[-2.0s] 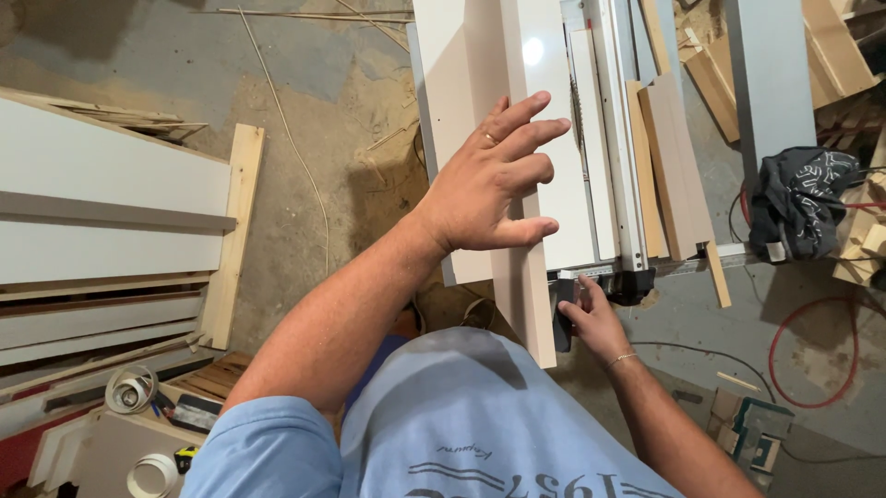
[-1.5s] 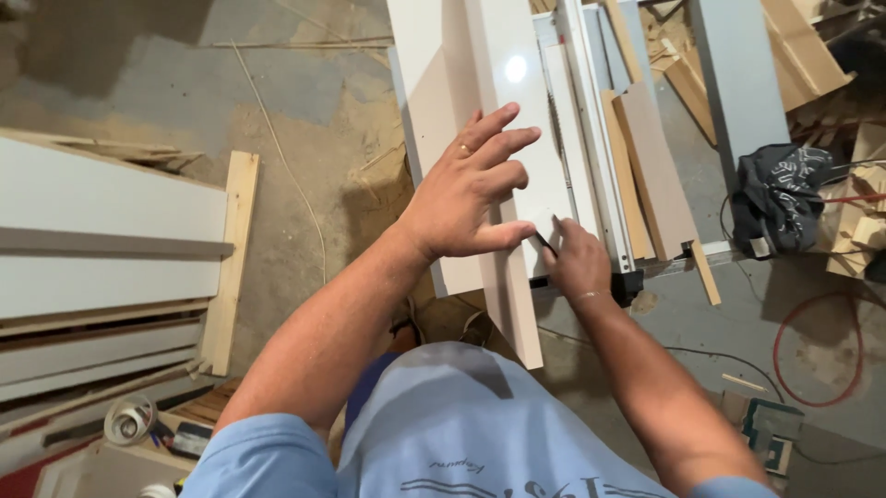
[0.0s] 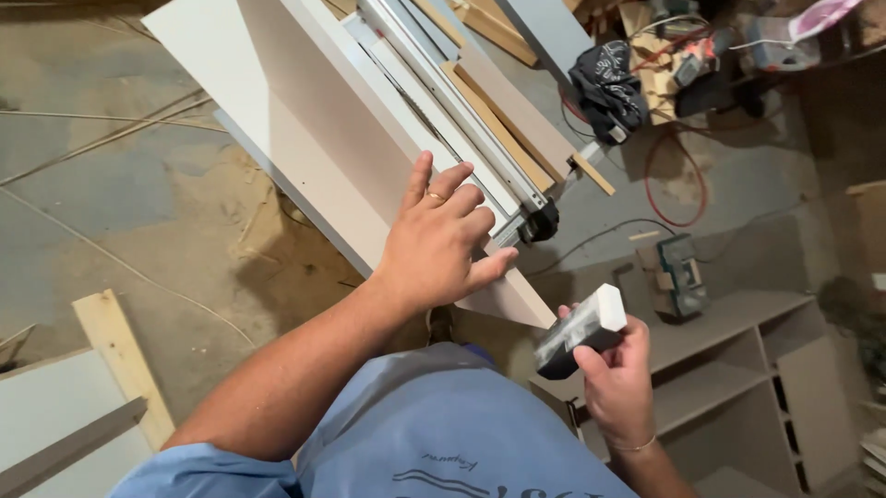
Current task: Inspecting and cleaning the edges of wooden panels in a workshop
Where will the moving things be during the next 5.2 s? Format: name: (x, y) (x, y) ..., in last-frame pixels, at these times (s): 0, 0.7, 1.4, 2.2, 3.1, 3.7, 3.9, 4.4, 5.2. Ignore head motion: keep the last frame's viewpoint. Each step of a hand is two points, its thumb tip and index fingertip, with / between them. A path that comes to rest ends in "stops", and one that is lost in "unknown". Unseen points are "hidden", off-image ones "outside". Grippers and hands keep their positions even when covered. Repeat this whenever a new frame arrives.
beige laminated panel: (381, 145) (361, 143) (354, 141) (348, 137) (356, 131) (357, 124) (356, 117) (375, 134) (400, 188)
white sanding block with dark sandpaper: (579, 332) (558, 337) (561, 345) (553, 337) (553, 337) (557, 343) (556, 326) (571, 355) (576, 300)
left hand: (513, 252)/(472, 236) (515, 255)/(481, 227) (506, 255)/(470, 233) (504, 253)/(469, 233) (507, 247)/(469, 230) (508, 246)/(468, 230) (508, 243)/(467, 229) (563, 339)/(536, 288) (530, 322)/(535, 274)
right hand: (576, 348)/(601, 320) (537, 347)/(559, 330) (535, 360)/(561, 337) (536, 360)/(573, 334) (534, 356)/(570, 333) (541, 361)/(574, 336) (535, 353)/(569, 330) (556, 367)/(588, 343) (570, 316)/(593, 282)

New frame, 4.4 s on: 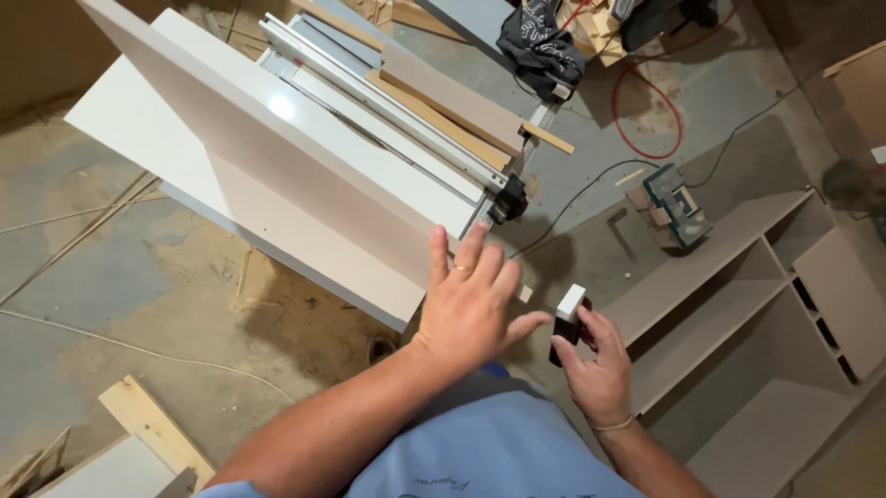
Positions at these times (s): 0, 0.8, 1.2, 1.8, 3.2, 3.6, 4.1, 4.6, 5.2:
beige laminated panel: (305, 173) (340, 220) (366, 220) (361, 209) (365, 203) stops
white sanding block with dark sandpaper: (568, 324) (560, 269) (544, 234) (515, 231) stops
left hand: (545, 316)/(504, 276) (503, 313)/(497, 264) (474, 258)/(441, 215) (479, 252)/(446, 212) (482, 248)/(452, 207) stops
right hand: (557, 339)/(581, 308) (558, 286)/(572, 246) (551, 250)/(541, 213) (527, 246)/(509, 211) stops

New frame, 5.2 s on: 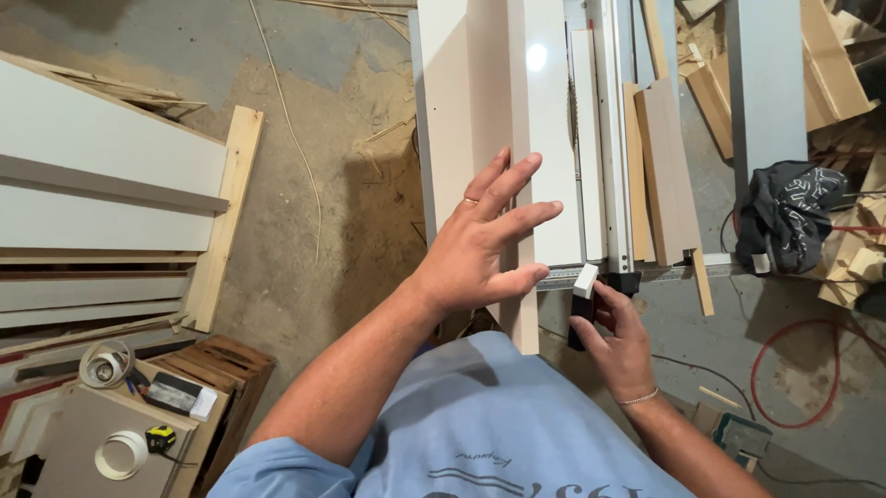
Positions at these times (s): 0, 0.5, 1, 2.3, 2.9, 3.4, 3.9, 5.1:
beige laminated panel: (507, 138) (510, 136) (528, 137) (515, 140) (470, 187) (467, 183) (468, 184) (471, 176)
white sanding block with dark sandpaper: (583, 304) (586, 300) (598, 307) (510, 405) (483, 358) (481, 343) (483, 340) (531, 320)
left hand: (543, 268)/(558, 213) (553, 277)/(562, 207) (544, 383)/(578, 288) (611, 175)/(568, 131) (588, 210)/(545, 177) (576, 213)/(538, 183) (571, 212)/(533, 185) (488, 224)/(509, 150)
right hand: (576, 320)/(595, 282) (576, 316)/(604, 279) (583, 321)/(615, 283) (528, 416)/(543, 388) (502, 369)/(496, 344) (498, 353)/(494, 331) (499, 347)/(494, 328) (536, 313)/(545, 325)

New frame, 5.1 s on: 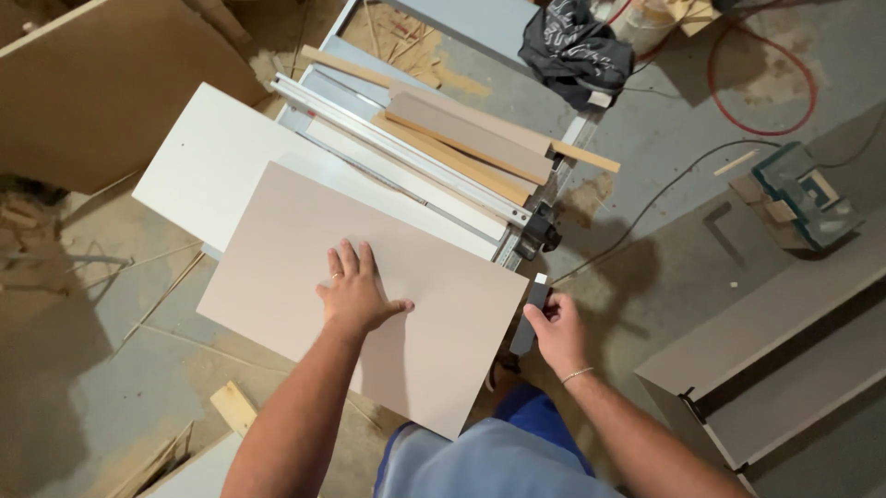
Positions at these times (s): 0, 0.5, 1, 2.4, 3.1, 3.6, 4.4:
white sanding block with dark sandpaper: (530, 314) (515, 306) (470, 419) (475, 409) (490, 380) (463, 442) (492, 436)
right hand: (526, 307)/(544, 303) (512, 301)/(536, 299) (464, 411)/(485, 407) (469, 399)/(493, 387) (483, 366)/(507, 356) (461, 424)/(484, 410) (489, 435)/(515, 415)

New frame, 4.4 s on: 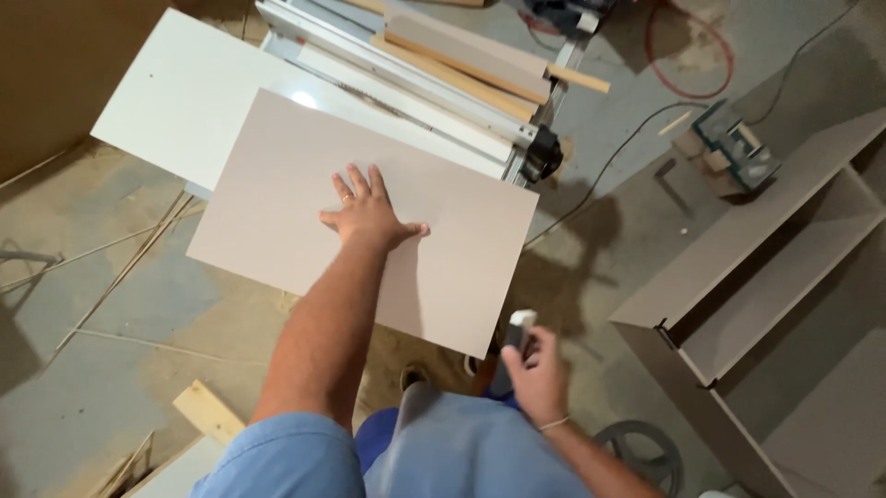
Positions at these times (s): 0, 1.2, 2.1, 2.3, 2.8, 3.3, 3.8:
beige laminated panel: (367, 221) (384, 223) (374, 234) (375, 219) (372, 167) (354, 152) (349, 150)
white sanding block with dark sandpaper: (512, 349) (504, 76) stops
left hand: (428, 231)/(369, 166) (419, 224)/(372, 189) (241, 260)/(266, 263) (235, 254)/(258, 259) (228, 153)/(277, 174) (235, 144)/(274, 191) (435, 58)/(382, 57)
right hand: (508, 350)/(530, 329) (516, 169)/(524, 161) (511, 216)/(503, 215) (529, 222)/(519, 213) (550, 228)/(555, 221) (545, 225)/(549, 210) (567, 245)/(537, 214)

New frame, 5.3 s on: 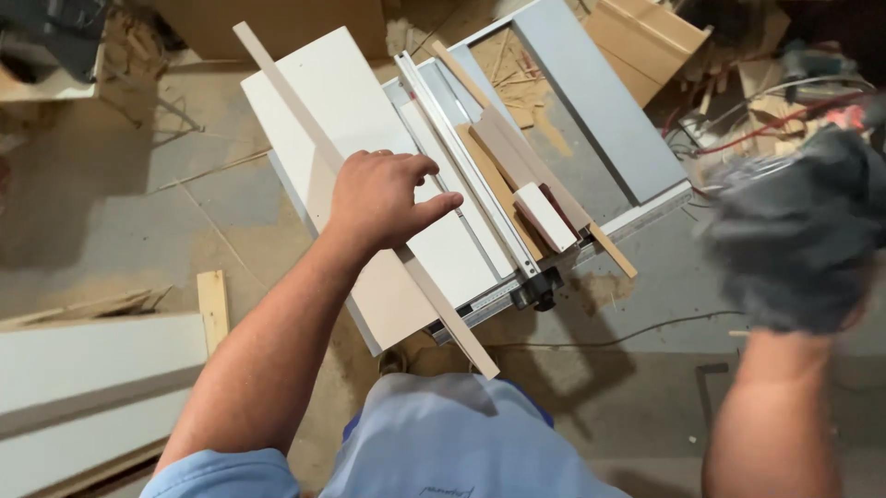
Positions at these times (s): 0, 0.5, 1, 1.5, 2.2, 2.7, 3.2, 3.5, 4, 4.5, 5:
beige laminated panel: (363, 205) (344, 218) (322, 220) (331, 221) (309, 230) (318, 228) (341, 225) (348, 219) (367, 224) (363, 221) (354, 231)
white sanding block with dark sandpaper: (544, 217) (544, 217) (544, 217) (544, 217) (544, 217) (543, 213) (541, 207) (533, 205) (658, 131) (669, 142) (688, 166)
black cloth with white print: (796, 232) (499, 375) (427, 365) (440, 358) (524, 384) (458, 223) (469, 224) stops
left hand: (455, 198)/(432, 177) (456, 313)/(443, 269) (435, 350)/(414, 290) (440, 345)/(417, 289) (420, 362)/(394, 304) (439, 339)/(421, 303) (479, 293)/(441, 276) (484, 284)/(448, 266) (485, 279)/(456, 260) (489, 277)/(455, 260) (482, 275)/(454, 257)
right hand: (792, 237)/(778, 215) (496, 391)/(518, 352) (446, 347)/(466, 338) (453, 347)/(480, 339) (545, 346)/(557, 347) (456, 201)/(482, 198) (526, 223)/(549, 183) (523, 237)/(542, 185) (645, 156)/(661, 133) (628, 162)/(656, 130) (510, 192)/(532, 176)

